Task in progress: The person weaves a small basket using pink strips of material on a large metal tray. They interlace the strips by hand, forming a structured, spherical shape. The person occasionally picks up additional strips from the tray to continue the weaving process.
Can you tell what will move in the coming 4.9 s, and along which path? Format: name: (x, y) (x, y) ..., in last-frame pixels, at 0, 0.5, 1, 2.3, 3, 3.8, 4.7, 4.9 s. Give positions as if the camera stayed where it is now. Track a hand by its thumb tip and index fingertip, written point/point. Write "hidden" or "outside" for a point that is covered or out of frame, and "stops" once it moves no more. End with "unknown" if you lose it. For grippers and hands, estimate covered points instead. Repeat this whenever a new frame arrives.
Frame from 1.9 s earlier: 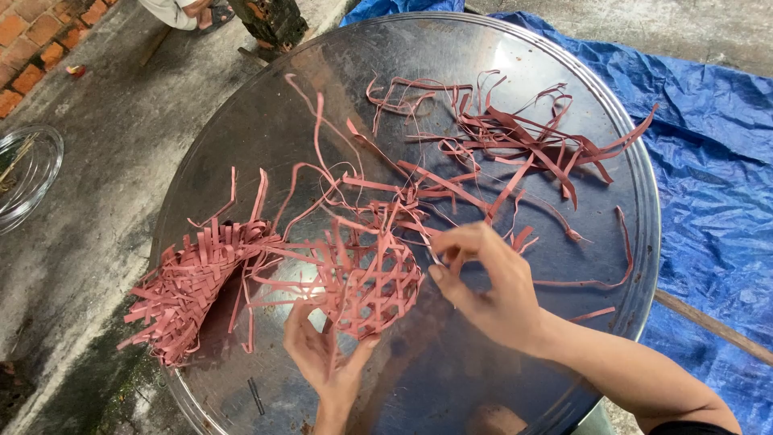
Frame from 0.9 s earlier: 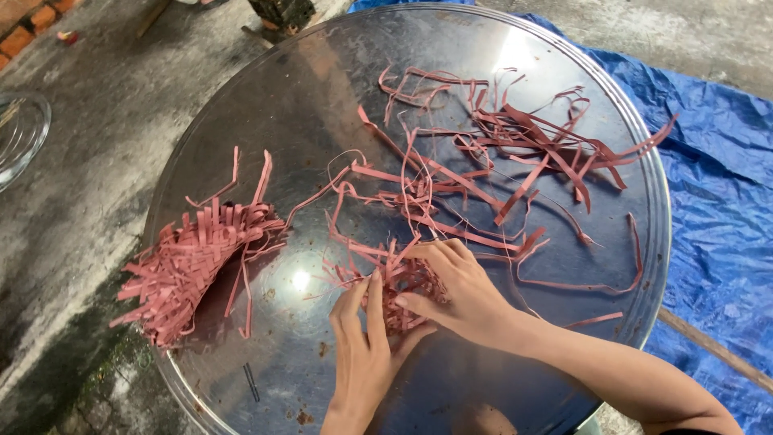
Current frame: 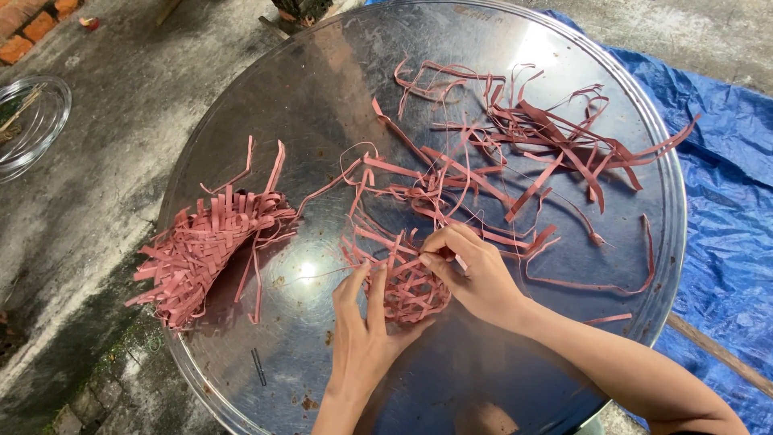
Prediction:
small pink open-weave basket: (406, 285) (412, 285) (416, 282) (415, 280) (408, 275) (403, 266) (325, 248) (317, 253)
left hand: (434, 314)/(382, 268) (435, 316)/(390, 266) (436, 313)/(405, 268) (415, 316)/(399, 273) (429, 310)/(396, 263) (412, 305)/(404, 273) (341, 284)/(279, 265) (338, 285)/(276, 282)
right hand: (428, 257)/(428, 261) (426, 262)/(413, 262) (425, 261)/(412, 260) (427, 279)/(422, 269) (423, 267)/(425, 269) (417, 266)/(418, 268) (500, 208)/(524, 203) (480, 188)/(485, 204)

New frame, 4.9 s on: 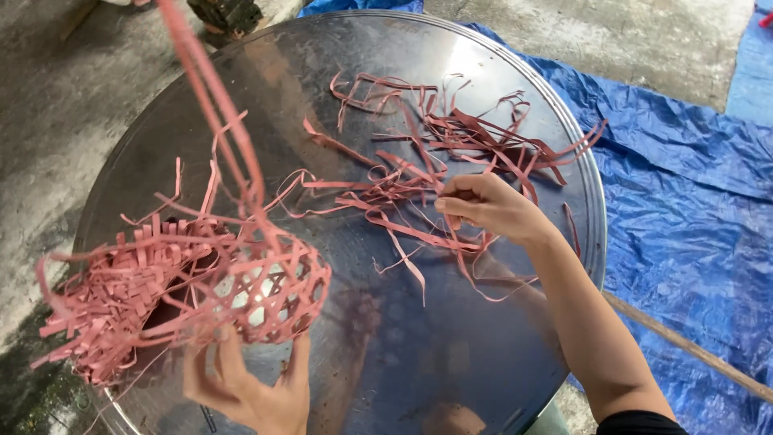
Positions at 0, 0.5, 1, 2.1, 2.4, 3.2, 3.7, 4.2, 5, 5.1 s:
bunch of loose dark pink strips: (489, 141) (489, 141) (489, 141) (489, 141) (489, 141) (489, 141) (459, 149) (407, 183) (409, 196) (409, 196)
left hand: (300, 321)/(229, 331) (312, 318)/(241, 322) (309, 313)/(238, 323) (303, 308)/(234, 321) (308, 310)/(239, 322) (305, 319)/(232, 321) stops
right hand: (436, 202)/(441, 218) (424, 213)/(429, 217) (436, 223)/(423, 211) (412, 252)/(435, 261) (406, 271)/(426, 274) (406, 212)/(419, 195) (459, 182)/(468, 161) (418, 221)/(404, 206) (466, 171)/(458, 170) (463, 173)/(457, 174)

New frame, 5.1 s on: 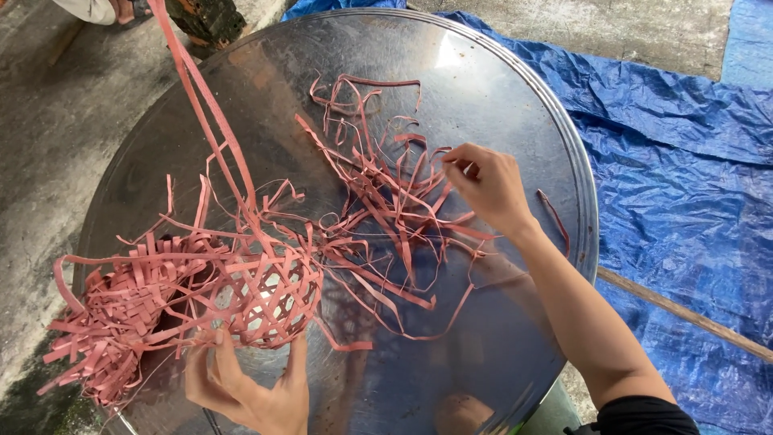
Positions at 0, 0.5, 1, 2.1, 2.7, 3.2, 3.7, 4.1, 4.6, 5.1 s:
small pink open-weave basket: (269, 295) (267, 295) (270, 295) (270, 294) (269, 290) (274, 291) (319, 287) stops
bunch of loose dark pink strips: (396, 193) (385, 187) (373, 190) stops
long pink weaving strip: hidden hidden hidden hidden hidden (425, 241) (407, 230) (434, 261) (418, 279) (419, 297)
left hand: (294, 319)/(221, 332) (296, 324)/(219, 330) (300, 323)/(222, 327) (291, 315)/(217, 328) (291, 313)/(220, 322) (294, 314)/(223, 322) (341, 320)/(286, 311) (362, 324)/(324, 304) (361, 325)/(319, 306) (364, 321)/(328, 299)
right hand: (447, 165)/(442, 166) (404, 225)/(420, 230) (468, 162)/(467, 157) (464, 154)/(466, 139) (423, 280)/(411, 279) (438, 249)/(432, 249) (449, 250)/(431, 259) (380, 310)/(364, 304) (347, 311)/(342, 305) (348, 302)/(352, 301)

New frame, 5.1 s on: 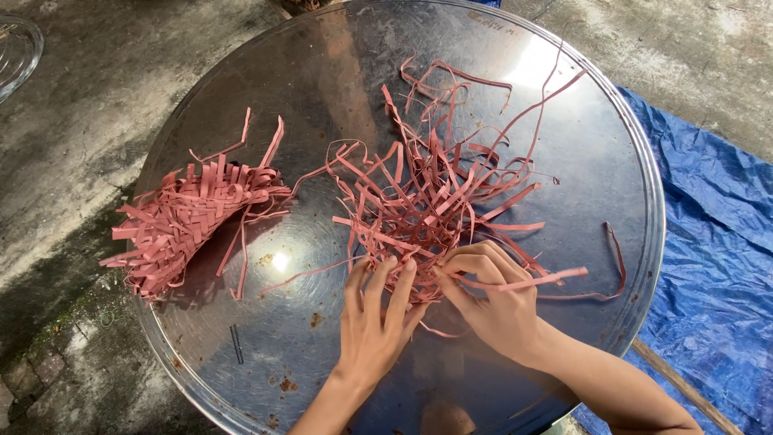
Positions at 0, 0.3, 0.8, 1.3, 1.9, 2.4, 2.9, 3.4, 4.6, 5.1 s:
long pink weaving strip: (513, 285) (508, 273) (525, 258) (508, 246) (519, 247) (523, 243) (516, 244) (514, 242) (512, 238) (507, 228)
left hand: (428, 296)/(411, 263) (425, 296)/(414, 264) (430, 296)/(408, 264) (429, 298)/(411, 266) (428, 294)/(425, 270) (426, 295)/(423, 268) (427, 295)/(424, 271) (426, 294)/(425, 268) (366, 298)/(427, 272) (370, 291)/(425, 270)
right hand: (437, 270)/(445, 270) (437, 265)/(448, 271) (453, 254)/(466, 252) (444, 256)/(457, 256) (453, 248)/(467, 249) (453, 246)/(469, 248) (452, 249)/(466, 250) (452, 248)/(464, 249) (453, 245)/(464, 249) (448, 246)/(458, 248)

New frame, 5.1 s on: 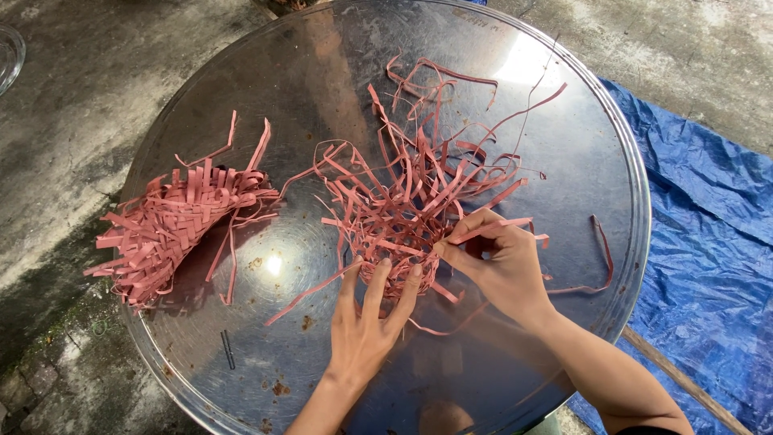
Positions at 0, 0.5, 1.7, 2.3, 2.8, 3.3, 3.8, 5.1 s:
long pink weaving strip: (496, 225) (493, 243) (481, 239) (478, 238) (479, 241) (479, 237) (469, 228) (468, 232)
left hand: (362, 292)/(415, 270) (415, 292)/(404, 263) (413, 295)/(385, 286) (416, 295)/(392, 273) (409, 292)/(395, 283) (418, 293)/(395, 280) (419, 298)/(394, 277) (413, 296)/(395, 270)
right hand: (438, 245)/(448, 247) (433, 250)/(444, 251) (417, 260)/(432, 257) (414, 264)/(429, 252) (417, 259)/(432, 250) (416, 259)/(426, 254) (415, 263)/(421, 239) (411, 263)/(411, 235)

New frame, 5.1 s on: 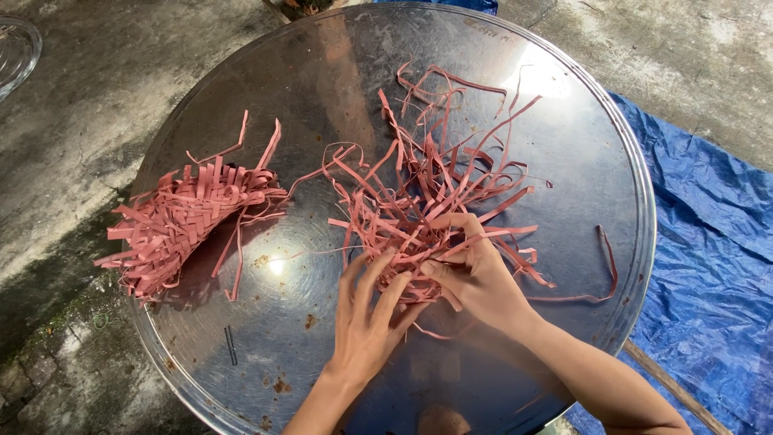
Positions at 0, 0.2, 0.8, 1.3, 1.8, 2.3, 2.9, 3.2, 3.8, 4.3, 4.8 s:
long pink weaving strip: (483, 236) (482, 238) (494, 233) (482, 234) (472, 232) (474, 233) (475, 229) (475, 220) (469, 215) (467, 217) (473, 223)
left hand: (424, 297)/(409, 271) (428, 299)/(404, 271) (426, 299)/(405, 277) (423, 301)/(408, 274) (411, 294)/(399, 290) (428, 312)/(407, 283) (421, 304)/(412, 277) (424, 299)/(415, 275) (422, 294)/(404, 272) stops
right hand: (425, 264)/(426, 237) (423, 265)/(434, 232) (429, 260)/(430, 278) (426, 259)/(453, 297) (427, 258)/(449, 298) (432, 270)/(470, 314) (444, 257)/(438, 270) (438, 249)/(444, 251) (436, 246)/(442, 242) (436, 250)/(443, 246) (436, 248)/(447, 248)

